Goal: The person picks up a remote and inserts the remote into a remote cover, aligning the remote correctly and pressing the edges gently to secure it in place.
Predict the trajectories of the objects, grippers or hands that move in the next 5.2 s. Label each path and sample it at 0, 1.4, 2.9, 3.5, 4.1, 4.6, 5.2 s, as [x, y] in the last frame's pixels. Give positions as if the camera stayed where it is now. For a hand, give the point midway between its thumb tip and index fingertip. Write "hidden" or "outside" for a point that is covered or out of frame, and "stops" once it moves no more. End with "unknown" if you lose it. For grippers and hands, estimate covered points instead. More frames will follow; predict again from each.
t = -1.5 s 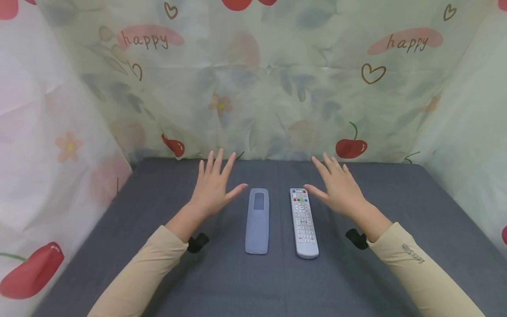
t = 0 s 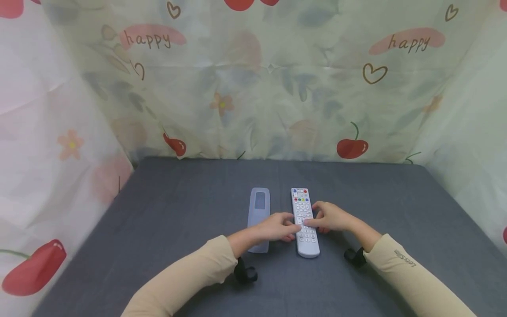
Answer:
white remote control: [304, 221] [282, 206] [276, 187] [273, 202] [274, 197] stops
left hand: [296, 219] [273, 198] [268, 192] [267, 191] [267, 188] [269, 190] [263, 190]
right hand: [305, 214] [286, 206] [281, 192] [280, 195] [286, 182] [280, 188] [281, 189]

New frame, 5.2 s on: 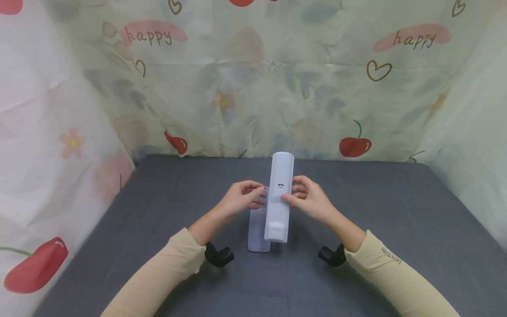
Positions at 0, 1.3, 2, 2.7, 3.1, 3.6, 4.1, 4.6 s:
white remote control: [280, 196] [284, 193] [287, 179] [285, 180] [283, 181] [280, 180] [279, 179] [274, 180]
left hand: [265, 188] [253, 206] [253, 207] [253, 206] [253, 203] stops
right hand: [283, 188] [289, 185] [293, 175] [289, 178] [287, 179] [285, 177] [283, 174] [279, 172]

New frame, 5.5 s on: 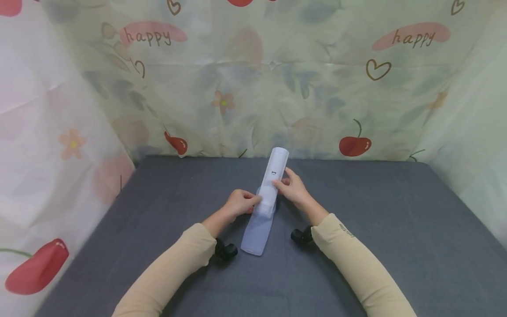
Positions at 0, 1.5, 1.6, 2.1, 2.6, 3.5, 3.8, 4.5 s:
white remote control: [273, 180] [275, 162] [276, 162] [278, 160] [290, 165] [290, 164] [284, 169] [273, 164]
translucent silicone remote cover: [261, 221] [273, 214] [274, 214] [281, 212] [278, 214] [277, 211] [278, 214] [272, 210]
left hand: [258, 198] [269, 186] [270, 187] [274, 184] [277, 188] [270, 185] [273, 182] [269, 177]
right hand: [277, 173] [284, 191] [285, 191] [288, 183] [290, 168] [288, 167] [285, 172] [285, 189]

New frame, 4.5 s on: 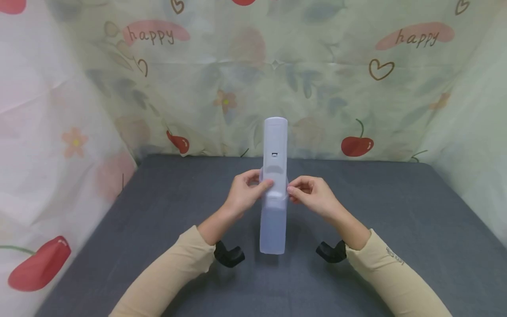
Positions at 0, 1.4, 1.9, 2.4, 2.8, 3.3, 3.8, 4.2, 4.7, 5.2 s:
white remote control: [275, 163] [290, 166] [286, 170] [281, 172] [275, 168] [278, 168] [286, 172] [290, 171] [288, 173] [275, 170]
right hand: [287, 189] [293, 169] [290, 171] [286, 173] [287, 187] [289, 182] [290, 171] [291, 170] [290, 172] [289, 181]

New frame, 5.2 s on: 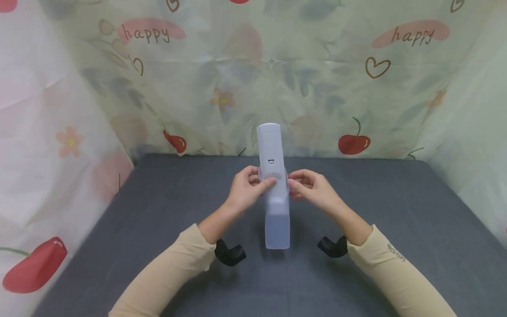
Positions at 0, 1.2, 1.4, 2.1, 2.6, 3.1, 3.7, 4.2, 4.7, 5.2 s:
white remote control: [273, 169] [287, 174] [290, 171] [287, 175] [274, 172] [278, 173] [284, 179] [287, 177] [285, 180] [279, 180]
left hand: [270, 176] [275, 179] [271, 180] [273, 178] [272, 178] [276, 177] [280, 183] [271, 180] [271, 179] [276, 177]
right hand: [286, 179] [288, 171] [292, 168] [289, 171] [286, 184] [290, 181] [290, 167] [291, 167] [288, 170] [287, 173]

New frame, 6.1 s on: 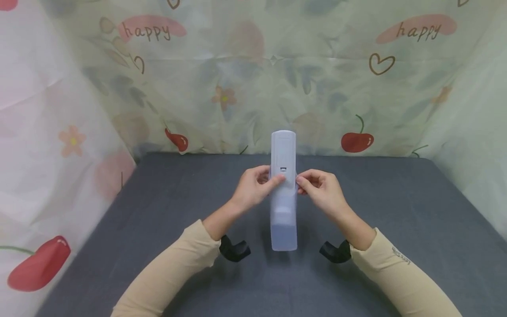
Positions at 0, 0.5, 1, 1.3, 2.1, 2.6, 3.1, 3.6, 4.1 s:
left hand: [281, 174] [283, 177] [278, 179] [276, 181] [272, 178] [278, 179] [270, 173] [274, 171] [278, 172]
right hand: [294, 180] [294, 170] [296, 164] [295, 163] [289, 168] [290, 168] [288, 184] [288, 185] [290, 180]

